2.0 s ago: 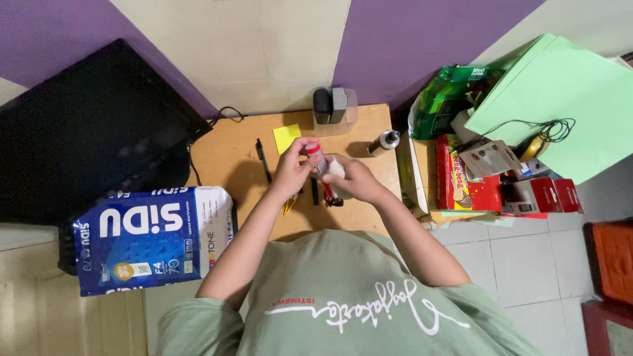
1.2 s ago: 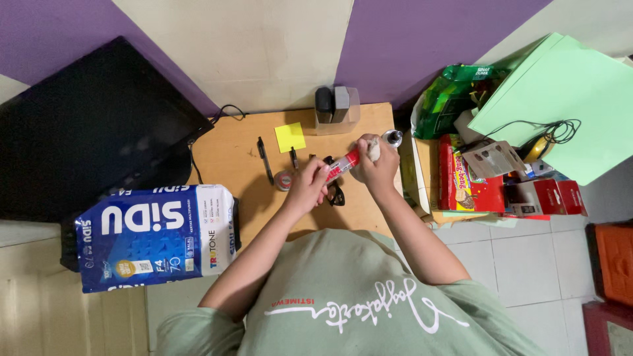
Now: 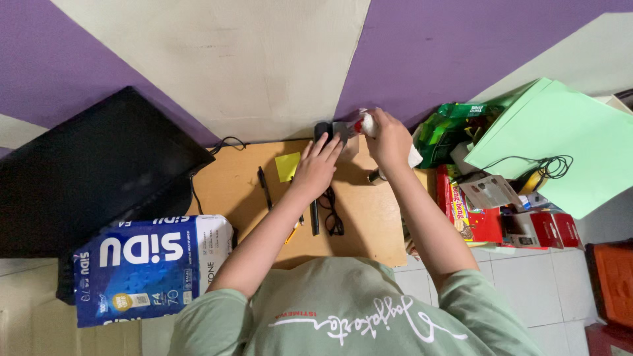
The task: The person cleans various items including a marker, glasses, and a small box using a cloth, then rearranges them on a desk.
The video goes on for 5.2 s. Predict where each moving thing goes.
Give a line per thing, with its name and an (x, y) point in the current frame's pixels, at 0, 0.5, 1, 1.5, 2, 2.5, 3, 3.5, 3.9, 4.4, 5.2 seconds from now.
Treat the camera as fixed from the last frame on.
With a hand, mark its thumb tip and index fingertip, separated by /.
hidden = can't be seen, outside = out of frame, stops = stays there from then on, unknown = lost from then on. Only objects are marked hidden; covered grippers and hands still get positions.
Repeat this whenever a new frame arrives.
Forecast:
off-white cloth: (408, 153) (401, 148) (361, 147) (350, 200) (334, 203) (339, 187) (333, 198) (341, 209) (339, 223) (363, 200) (355, 191)
black marker with yellow end: (315, 218) (315, 218) (315, 218) (313, 203) (321, 201) (324, 197) (343, 177) (344, 176) (328, 193) (322, 203) (341, 204)
left hand: (333, 166)/(340, 141) (323, 155)/(341, 137) (299, 178)/(300, 163) (318, 219)/(307, 208) (318, 206)/(320, 194) (323, 209)/(326, 194) (323, 206)/(329, 189) (323, 215)/(322, 209) (325, 184)/(329, 174) (317, 183)/(316, 165) (331, 190)/(330, 181)
right hand: (365, 128)/(369, 116) (360, 125)/(355, 121) (354, 146)/(358, 137) (347, 218)/(347, 200) (331, 194)/(339, 178) (347, 169)/(343, 170) (341, 179)/(333, 181) (338, 195)/(334, 199) (334, 207)/(330, 211) (382, 178)/(364, 171) (353, 177)/(353, 175)

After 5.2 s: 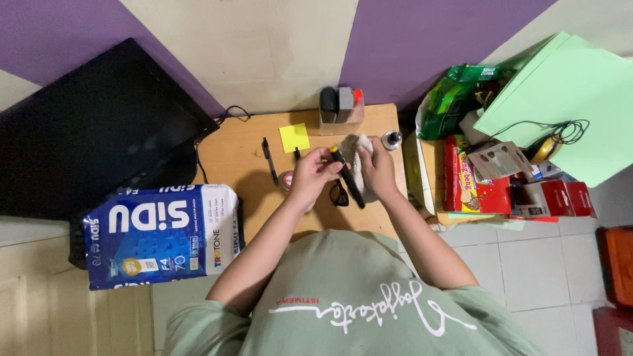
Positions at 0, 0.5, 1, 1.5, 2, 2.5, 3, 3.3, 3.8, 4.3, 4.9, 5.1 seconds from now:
off-white cloth: (362, 166) (361, 192) (365, 188) (365, 188) (348, 188) (361, 168) (354, 174) (345, 178) (350, 177) (363, 171) (391, 189) (370, 178)
black marker with yellow end: (347, 177) (343, 152) (362, 106) (356, 102) stops
black pen with white label: (297, 154) (297, 154) (297, 154) (297, 154) (292, 159) (329, 161) (339, 177) (338, 174) (335, 170) (351, 156) (343, 165) (353, 170)
left hand: (337, 163)/(336, 154) (341, 155)/(341, 143) (325, 134)/(331, 125) (286, 156)/(289, 149) (304, 176)/(296, 164) (327, 182)/(331, 168) (335, 192)/(341, 180) (329, 189)/(334, 177) (332, 184)/(336, 172) (337, 184)/(341, 167) (308, 174)/(320, 163) (320, 179)/(327, 164)
right hand: (360, 150)/(360, 148) (342, 165)/(341, 145) (365, 107)/(368, 96) (361, 109)/(361, 90) (355, 203)/(356, 184) (360, 167)/(365, 152) (372, 152)/(353, 151) (351, 155)/(342, 158) (354, 159)/(349, 152) (386, 144)/(365, 143) (375, 172)/(374, 148) (369, 175)/(367, 162)

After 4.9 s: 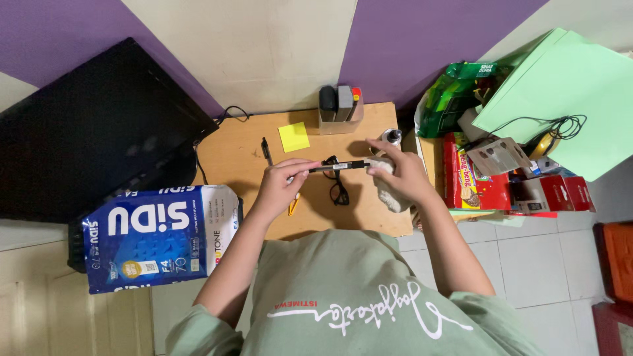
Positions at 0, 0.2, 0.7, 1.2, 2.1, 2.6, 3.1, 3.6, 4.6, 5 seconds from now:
off-white cloth: (388, 188) (367, 178) (369, 181) (363, 177) (348, 172) (340, 188) (350, 203) (367, 193) (364, 168) (400, 136)
black pen with white label: (338, 166) (347, 172) (342, 172) (349, 163) (340, 144) (333, 152) (329, 159) (300, 147) (342, 144) (370, 104)
left hand: (305, 174)/(317, 163) (317, 179)/(324, 164) (318, 180)/(324, 168) (333, 175)/(336, 148) (338, 162)/(338, 153) (331, 154)/(324, 144) (326, 149)/(327, 145) (282, 134)/(280, 129) (338, 151)/(341, 139) (333, 145)/(336, 122)
right hand: (372, 171)/(370, 147) (365, 175)/(363, 161) (363, 175)/(366, 166) (359, 168)/(364, 161) (357, 150)/(355, 135) (334, 166)/(335, 157) (342, 186)/(331, 180) (368, 161)/(363, 169) (347, 142)/(349, 133) (386, 104)/(394, 95)

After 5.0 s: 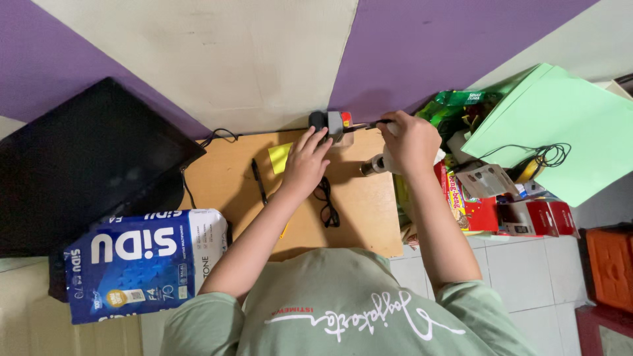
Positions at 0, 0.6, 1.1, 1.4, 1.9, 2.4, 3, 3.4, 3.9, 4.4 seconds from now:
off-white cloth: (394, 156) (412, 118) (407, 120) (347, 148) (327, 197) (322, 194) (332, 197) (323, 197) (329, 216) (331, 216)
black pen with white label: (364, 126) (350, 121) (347, 125) stops
black pen: (258, 181) (258, 181) (258, 181) (258, 181) (251, 163) (316, 190) (337, 190) (332, 185) (325, 201) (318, 194)
left hand: (328, 163)/(330, 140) (322, 159)/(332, 146) (324, 165)/(332, 142) (264, 177)/(261, 168) (268, 175)/(265, 167) (318, 205)/(319, 193) (323, 205)/(329, 193) (317, 200)/(317, 194) (319, 187)/(322, 181) (308, 171)/(310, 166)
right hand: (380, 125)/(387, 117) (360, 116)/(359, 110) (354, 126)/(351, 102) (336, 138)/(350, 125) (333, 171)/(330, 171) (328, 168)/(324, 171) (338, 176)/(332, 177) (329, 180)/(323, 175) (316, 202)/(317, 193) (325, 202)/(321, 200)

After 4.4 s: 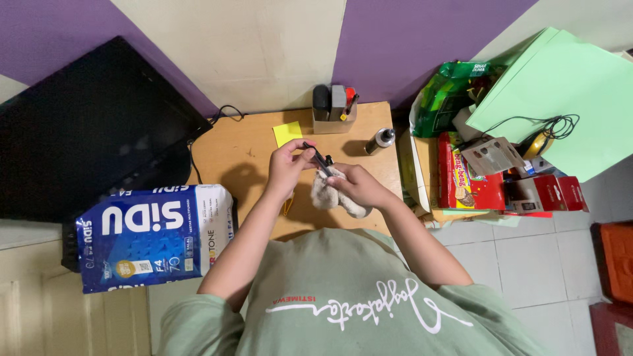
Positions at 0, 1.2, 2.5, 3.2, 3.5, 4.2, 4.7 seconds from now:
off-white cloth: (335, 194) (348, 181) (352, 184) (352, 184) (352, 184) (349, 177) (352, 182)
black pen: (319, 160) (318, 146) (338, 125) hidden hidden (335, 144) (335, 144)
clear plastic desk organizer: (334, 111) (334, 111) (320, 129) (316, 138) stops
left hand: (312, 149)/(315, 145) (310, 154)/(313, 146) (326, 150)/(325, 145) (329, 145)/(336, 133) (331, 147)/(329, 141) (295, 187)/(286, 168) (285, 179)/(278, 161)
right hand: (329, 181)/(326, 179) (347, 175)/(347, 161) (348, 125)/(350, 120) (348, 157)/(346, 143) (348, 163)/(347, 151) (354, 184)/(354, 164) (362, 162)/(352, 157)

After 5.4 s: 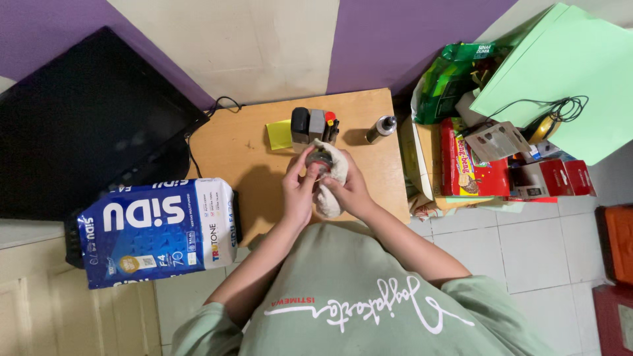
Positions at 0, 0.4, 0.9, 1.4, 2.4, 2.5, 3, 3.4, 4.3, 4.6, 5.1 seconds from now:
off-white cloth: (332, 182) (351, 178) (347, 181) (354, 173) (355, 179) (363, 170) (352, 175) (347, 179) (339, 180) (347, 177) (363, 153)
small round container with red label: (318, 163) (334, 161) (337, 157) (337, 161) (346, 170) (348, 165) (341, 162) (342, 155) (346, 164) stops
left hand: (318, 163)/(316, 147) (332, 169)/(328, 146) (327, 169)/(324, 161) (332, 168)/(329, 143) (345, 177)/(342, 151) (345, 173)/(342, 146) (348, 179)/(339, 153) (334, 161)/(324, 132) (351, 184)/(348, 147) (349, 190)/(349, 152) (346, 179)/(355, 152)
right hand: (324, 178)/(326, 152) (347, 159)/(342, 152) (346, 158)/(340, 148) (375, 140)/(352, 143) (372, 149)/(355, 148) (394, 140)/(366, 137) (352, 156)/(351, 145) (367, 148)/(354, 143) (362, 162)/(349, 138) (371, 160)/(356, 145) (367, 169)/(370, 152)

